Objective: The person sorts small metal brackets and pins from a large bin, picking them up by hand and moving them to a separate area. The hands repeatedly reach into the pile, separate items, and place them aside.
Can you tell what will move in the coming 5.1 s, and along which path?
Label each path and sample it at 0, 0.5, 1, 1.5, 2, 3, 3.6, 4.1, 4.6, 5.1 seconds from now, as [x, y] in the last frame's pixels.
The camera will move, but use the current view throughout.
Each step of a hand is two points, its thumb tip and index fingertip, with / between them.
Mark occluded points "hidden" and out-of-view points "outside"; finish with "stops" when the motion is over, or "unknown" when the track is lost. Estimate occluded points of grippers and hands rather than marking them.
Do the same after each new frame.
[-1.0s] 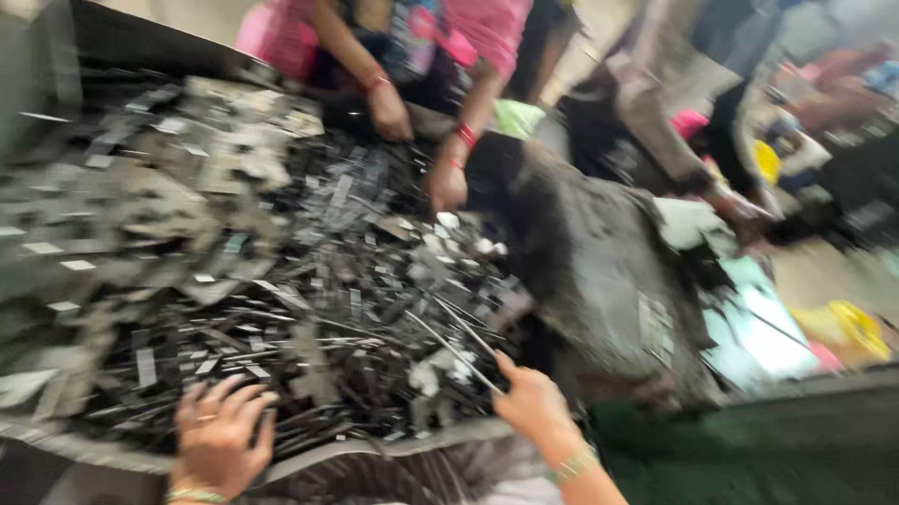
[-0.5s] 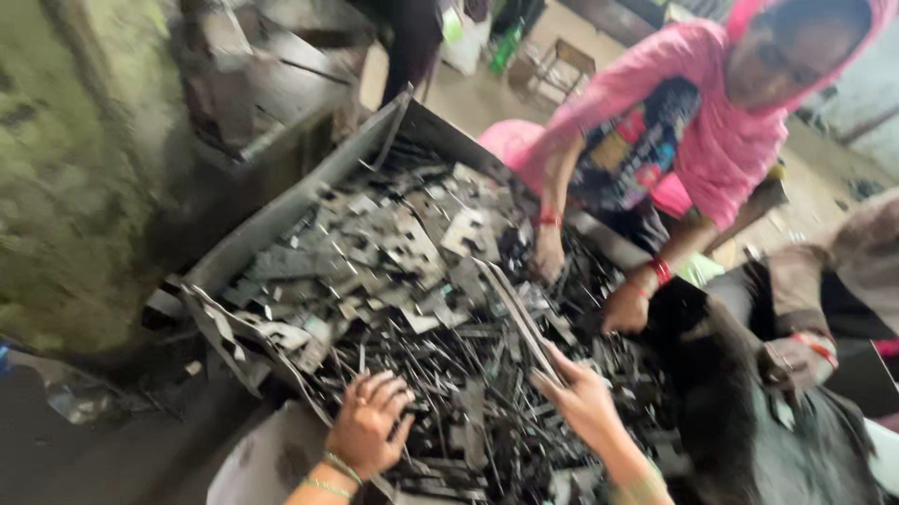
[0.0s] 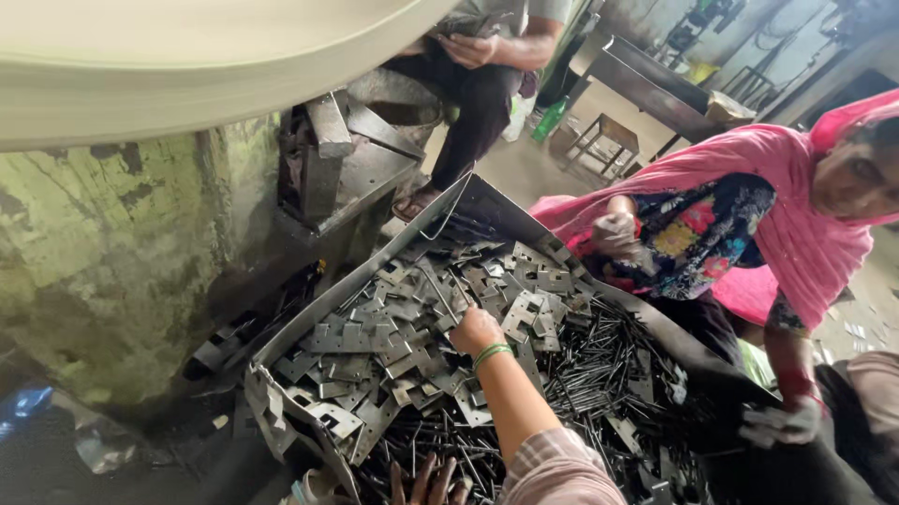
U-shaped metal rod: [449, 292] [439, 352] [466, 459] outside [449, 396] [420, 395] stops
notched metal hinge plate: hidden hidden hidden hidden hidden outside [643, 500] outside outside outside
notched metal hinge plate: hidden hidden hidden hidden hidden hidden hidden hidden outside [462, 481]
left hand: [473, 475]/[470, 463] [447, 478]/[443, 436] outside/[443, 454] outside [364, 483]/[339, 434] outside [533, 495]/[540, 489] outside outside/[496, 488] [462, 437]/[477, 411]
right hand: [463, 328]/[471, 318] [464, 400]/[474, 357] outside/[506, 472] outside [461, 459]/[490, 404] outside outside outside outside outside/[480, 494]

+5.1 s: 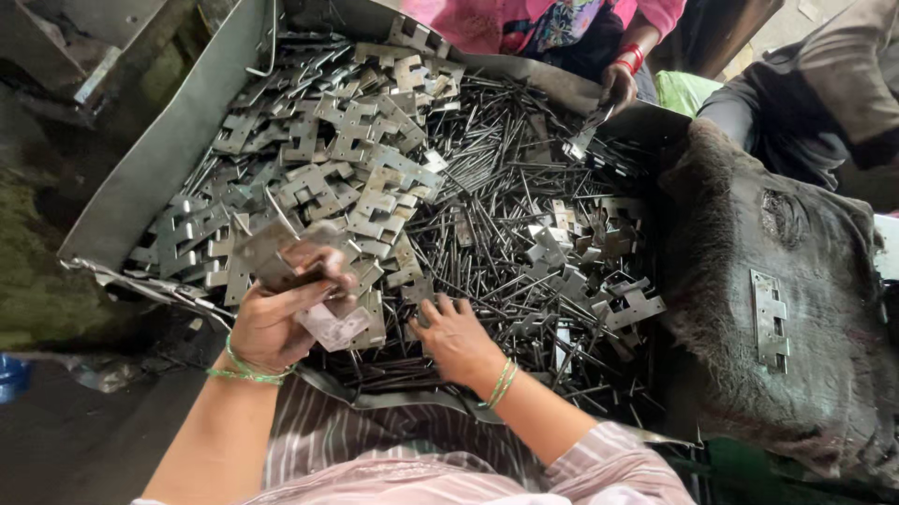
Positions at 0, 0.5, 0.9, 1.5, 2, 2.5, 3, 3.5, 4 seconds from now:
notched metal hinge plate: [274, 250] [439, 305] [617, 324] [560, 297] [734, 344] [792, 347] stops
notched metal hinge plate: [334, 325] [425, 368] [445, 364] [472, 335] [547, 389] [518, 383] [434, 284] [579, 345] [597, 333]
notched metal hinge plate: hidden hidden hidden hidden hidden hidden [435, 342] [475, 307] [448, 282]
left hand: [321, 285]/[328, 254] [396, 375]/[411, 343] [425, 361]/[448, 350] [459, 290]/[475, 280] [534, 401]/[534, 361] [478, 375]/[484, 371] [428, 332]/[442, 292] [483, 311]/[485, 306] [478, 277]/[486, 283]
right hand: [438, 348]/[414, 318] [464, 316]/[440, 305] [628, 316]/[621, 317] [554, 326]/[564, 284] [742, 349]/[751, 328] [615, 365]/[614, 343] [539, 337]/[523, 315] [598, 357]/[614, 343] [604, 367]/[613, 337]

